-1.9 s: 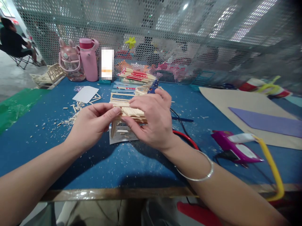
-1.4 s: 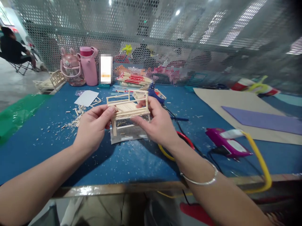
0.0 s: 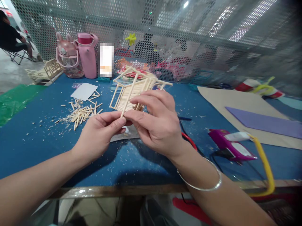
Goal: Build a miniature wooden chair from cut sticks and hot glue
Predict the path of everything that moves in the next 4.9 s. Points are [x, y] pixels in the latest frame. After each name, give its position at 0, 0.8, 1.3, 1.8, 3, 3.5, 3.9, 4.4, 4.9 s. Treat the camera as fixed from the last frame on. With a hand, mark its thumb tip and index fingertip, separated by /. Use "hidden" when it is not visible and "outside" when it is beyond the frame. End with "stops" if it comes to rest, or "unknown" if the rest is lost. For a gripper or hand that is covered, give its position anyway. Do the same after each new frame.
left hand: [130, 118]/[134, 113] [130, 116]/[134, 118] [130, 118]/[135, 116] [132, 118]/[137, 115] [129, 116]/[134, 117] [124, 111]/[124, 115] [123, 110]/[124, 115] [123, 107]/[124, 113] [122, 93]/[121, 98]
right hand: [132, 117]/[123, 115] [134, 118]/[131, 116] [129, 117]/[127, 117] [136, 115]/[128, 118] [133, 116]/[125, 114] [127, 121]/[121, 107] [126, 121]/[118, 109] [153, 84]/[154, 76] [149, 99]/[150, 98]

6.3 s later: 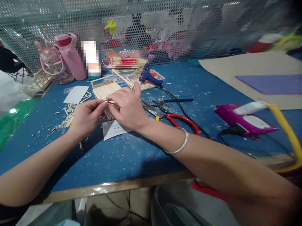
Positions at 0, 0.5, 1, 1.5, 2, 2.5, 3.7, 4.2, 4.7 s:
short wooden stick piece: hidden hidden hidden hidden hidden hidden [109, 116] [118, 115] hidden
left hand: [108, 103]/[111, 105] [109, 107]/[110, 106] [110, 108]/[110, 106] [118, 126]/[125, 125] [120, 131]/[129, 133] [120, 130]/[129, 132] [108, 117]/[111, 116] [107, 110]/[101, 94] [103, 101]/[103, 102]
right hand: [109, 103]/[106, 102] [108, 102]/[106, 101] [107, 103]/[103, 104] [128, 113]/[135, 117] [134, 120]/[137, 124] [133, 121]/[137, 124] [104, 111]/[113, 121] [118, 115]/[118, 116] [105, 103]/[106, 104]

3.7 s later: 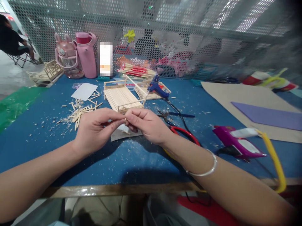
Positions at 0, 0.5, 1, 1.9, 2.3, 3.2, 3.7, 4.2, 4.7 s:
miniature wooden stick chair frame: [122, 98] [124, 100] [125, 96] [127, 99] [126, 99] [130, 104] [129, 104] [129, 105] [131, 108]
left hand: [125, 120]/[126, 119] [121, 112]/[117, 96] [125, 103]/[122, 104] [128, 117]/[129, 111] [128, 116]/[128, 113] [122, 114]/[126, 117] [122, 118]/[126, 114] [123, 117]/[126, 116] [123, 101]/[123, 108]
right hand: [124, 114]/[128, 124] [132, 119]/[131, 120] [126, 106]/[126, 107] [127, 114]/[122, 114] [126, 115]/[121, 115] [126, 113]/[126, 118] [126, 115]/[124, 118] [127, 116]/[119, 116] [132, 115]/[131, 106]

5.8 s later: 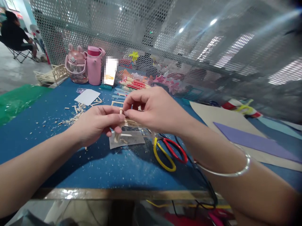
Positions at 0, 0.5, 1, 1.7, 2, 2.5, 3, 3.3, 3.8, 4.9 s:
miniature wooden stick chair frame: [130, 122] [126, 119] [119, 108] [135, 113] [132, 115] [132, 116] [134, 117] [135, 117] [133, 119] [132, 119]
left hand: [127, 119]/[130, 117] [129, 120]/[132, 112] [120, 123]/[127, 115] [135, 109]/[147, 109] [131, 117]/[141, 110] [129, 118]/[135, 113] [132, 123]/[137, 116] [137, 128]/[140, 126] [135, 127]/[144, 105] [136, 122]/[150, 99]
right hand: [129, 111]/[125, 115] [127, 109]/[126, 113] [128, 117]/[125, 117] [139, 111]/[146, 96] [136, 120]/[138, 109] [135, 125]/[137, 119] [144, 120]/[146, 113] [140, 126]/[143, 113] [143, 121]/[142, 122] [137, 127]/[139, 123]

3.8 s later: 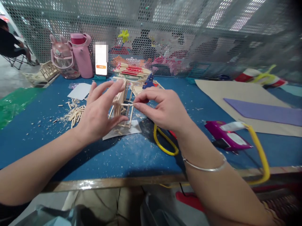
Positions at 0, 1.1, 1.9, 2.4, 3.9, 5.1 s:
left hand: [127, 114]/[130, 86] [127, 109]/[138, 79] [125, 108]/[139, 83] [126, 110]/[141, 85] [124, 110]/[136, 81] [124, 111]/[137, 82]
right hand: [133, 105]/[133, 107] [130, 113]/[131, 109] [128, 110]/[132, 111] stops

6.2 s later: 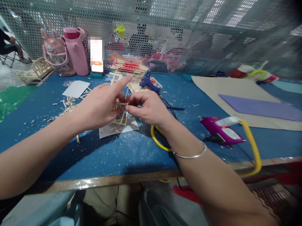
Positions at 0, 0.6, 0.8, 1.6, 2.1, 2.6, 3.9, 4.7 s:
blue hot glue gun: [149, 82] [149, 82] [149, 82] [149, 82] [148, 82] [147, 82] [177, 105] [162, 117]
short wooden stick piece: [122, 104] [120, 103] [120, 103] [122, 104] [118, 103] [114, 101] stops
left hand: [121, 108]/[135, 78] [106, 107]/[105, 99] [107, 110]/[108, 107] [123, 109]/[128, 97] [111, 101]/[115, 103] [110, 103]/[113, 104] [111, 104]/[114, 106] [112, 105]/[113, 107]
right hand: [124, 108]/[129, 110] [122, 109]/[125, 109] [122, 108]/[125, 108] [125, 108]/[124, 106] [143, 82]/[138, 82] [149, 91]/[151, 83] [176, 111]/[162, 118] [163, 127]/[152, 127]

